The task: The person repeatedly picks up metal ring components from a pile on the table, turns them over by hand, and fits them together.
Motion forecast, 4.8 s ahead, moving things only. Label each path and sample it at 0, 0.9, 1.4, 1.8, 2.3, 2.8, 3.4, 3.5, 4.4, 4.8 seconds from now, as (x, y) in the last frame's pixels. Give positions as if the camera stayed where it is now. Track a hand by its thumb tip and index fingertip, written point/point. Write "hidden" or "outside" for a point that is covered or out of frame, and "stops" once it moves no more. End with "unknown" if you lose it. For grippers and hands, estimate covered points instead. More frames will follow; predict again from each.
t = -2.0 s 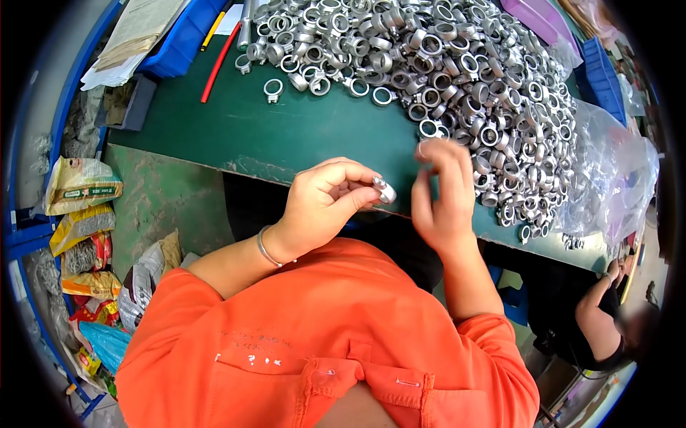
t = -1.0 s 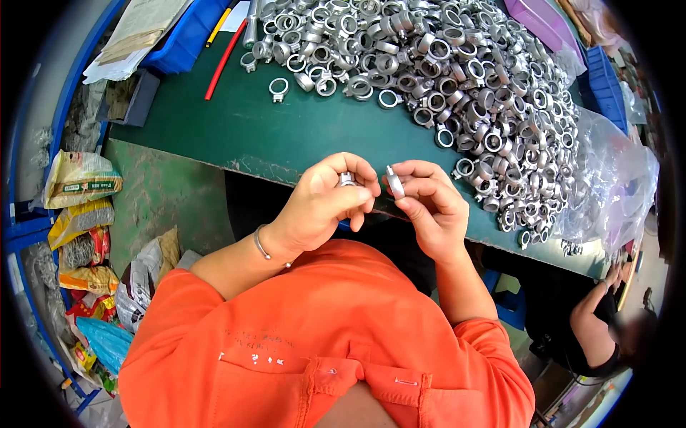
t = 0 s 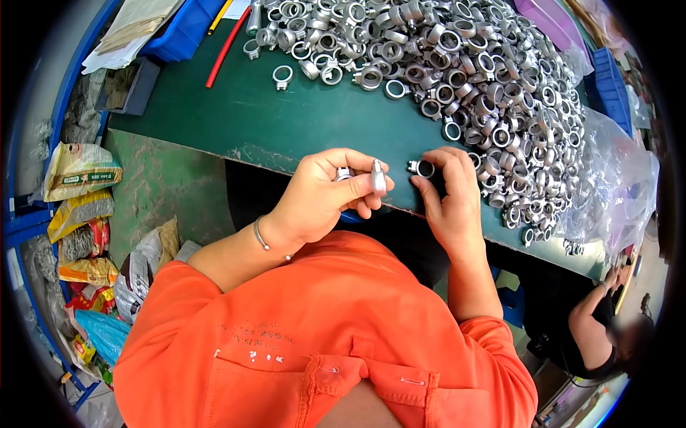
silver metal ring clamp: (343, 174) (356, 192) (342, 190) (340, 200) (338, 211) (321, 228) hidden hidden hidden hidden
silver metal ring clamp: (378, 179) (369, 190) (356, 187) (349, 193) (344, 183) (333, 225) hidden hidden hidden hidden
silver metal ring clamp: (423, 168) (411, 181) (395, 185) (361, 170) (371, 168) (353, 216) hidden hidden hidden hidden
silver metal ring clamp: (452, 131) (452, 131) (452, 131) (441, 135) (418, 149) (418, 170) (410, 177) (409, 180) (390, 161) (380, 152)
left hand: (374, 175)/(383, 168) (395, 207)/(387, 188) (379, 196)/(379, 181) (359, 171)/(378, 160) (354, 195)/(382, 142) (354, 209)/(370, 214) (362, 168)/(378, 178) (366, 178)/(377, 189) (391, 179)/(398, 172) (377, 174)/(379, 121)
right hand: (420, 180)/(429, 156) (413, 181)/(407, 169) (439, 159)/(445, 140) (441, 154)/(446, 140) (425, 160)/(428, 135) (410, 182)/(422, 157) (414, 188)/(418, 171) (415, 186)/(417, 171) (415, 189)/(416, 186) (441, 147)/(435, 118)

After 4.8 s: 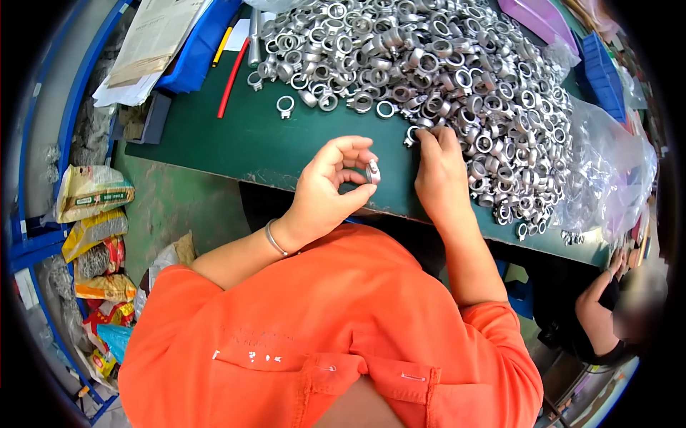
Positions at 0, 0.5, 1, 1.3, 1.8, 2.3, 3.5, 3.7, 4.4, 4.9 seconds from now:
silver metal ring clamp: (372, 171) (357, 168) (341, 164) (348, 161) hidden hidden (339, 153) (348, 168) (339, 176) hidden
silver metal ring clamp: (414, 135) (387, 164) (392, 161) (401, 158) (379, 151) (377, 148) (353, 142) (352, 134) hidden hidden
silver metal ring clamp: hidden (424, 121) (424, 121) (424, 121) (423, 122) (398, 152) (387, 158) (380, 151) (365, 163) (355, 171)
silver metal ring clamp: hidden hidden hidden hidden hidden hidden hidden hidden (404, 154) (392, 160)
left hand: (372, 189)/(370, 144) (359, 167)/(359, 160) (378, 175)/(372, 158) (377, 168)/(384, 150) (360, 145)/(375, 142) (356, 144)/(371, 139) (377, 166)/(372, 151) (364, 146)/(369, 141) (359, 150)/(363, 152) (385, 179)/(385, 172)
right hand: (429, 158)/(421, 134) (391, 179)/(388, 175) (393, 176)/(410, 164) (402, 189)/(408, 181) (428, 137)/(430, 123) (396, 167)/(403, 159) (416, 162)/(413, 145) (398, 173)/(402, 149) (401, 170)/(405, 145) (401, 165)/(405, 136)

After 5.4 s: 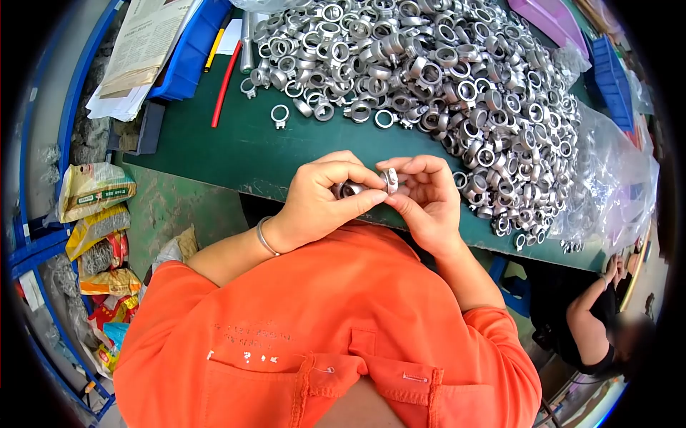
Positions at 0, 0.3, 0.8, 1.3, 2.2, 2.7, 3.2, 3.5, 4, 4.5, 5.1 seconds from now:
silver metal ring clamp: (390, 180) (388, 180) (354, 168) (355, 159) (354, 174) (368, 202) (366, 199) (366, 201) hidden hidden hidden
silver metal ring clamp: (384, 119) (384, 119) (384, 119) (388, 154) (407, 165) (385, 174) (393, 180) (392, 182) (389, 181) hidden hidden
left hand: (377, 195)/(379, 187) (374, 184)/(373, 176) (340, 147)/(370, 152) (336, 150)/(360, 141) (343, 163)/(365, 154) (376, 184)/(376, 177) (378, 185)/(379, 174) (377, 185)/(378, 176) (376, 188)/(374, 181) (274, 211)/(293, 214) (357, 155)/(378, 152)
right hand: (390, 196)/(405, 167) (386, 191)/(402, 178) (400, 150)/(397, 132) (387, 167)/(394, 158) (406, 173)/(415, 164) (389, 191)/(393, 183) (391, 190)/(413, 185) (388, 195)/(402, 175) (393, 193)/(398, 169) outside (459, 73)/(458, 63)

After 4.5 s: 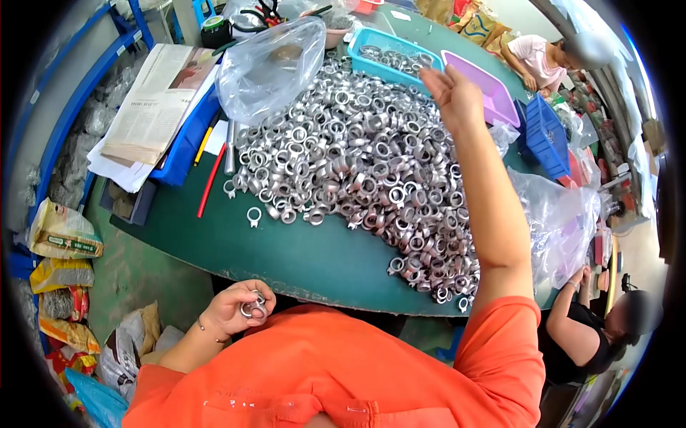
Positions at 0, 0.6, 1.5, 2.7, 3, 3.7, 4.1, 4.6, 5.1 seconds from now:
silver metal ring clamp: hidden hidden (336, 262) (306, 272) (306, 270) (307, 265) (304, 261) (303, 278) (302, 280)
silver metal ring clamp: hidden hidden hidden (348, 227) (335, 250) (339, 258) (337, 257) (327, 260) (327, 260)
left hand: (250, 291)/(265, 294) (314, 250)/(330, 247) (326, 266)/(325, 252) (321, 253)/(327, 255) (324, 251)/(329, 253) (333, 270)/(333, 263) (325, 259)/(330, 253) (315, 252)/(323, 263) (314, 250)/(326, 264)
right hand: (445, 69)/(434, 70) (388, 183)/(387, 176) (338, 273)/(353, 251) (352, 230)/(355, 221) (340, 257)/(341, 248) (352, 255)/(341, 244) (339, 264)/(341, 246) (328, 273)/(341, 242) (334, 271)/(345, 245)

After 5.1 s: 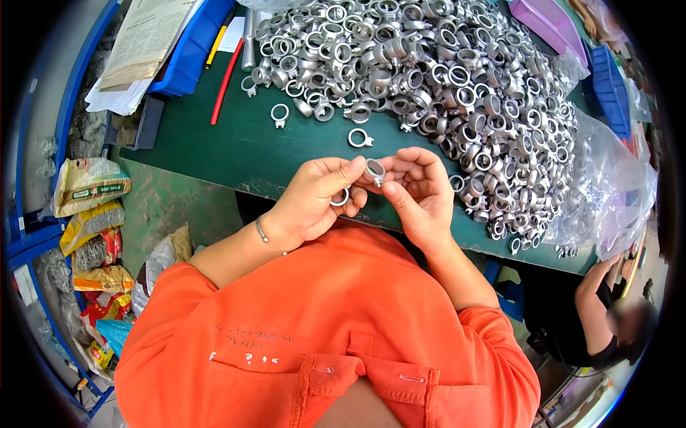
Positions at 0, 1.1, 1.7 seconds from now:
silver metal ring clamp: (339, 197) (319, 188) hidden
silver metal ring clamp: (374, 170) hidden (339, 176)
silver metal ring clamp: (358, 138) (361, 144) (371, 161)
left hand: (357, 156)/(371, 176) (335, 153)/(338, 159) (364, 180)/(363, 177)
right hand: (382, 186)/(398, 152) (366, 155)/(366, 145) (381, 167)/(379, 159)

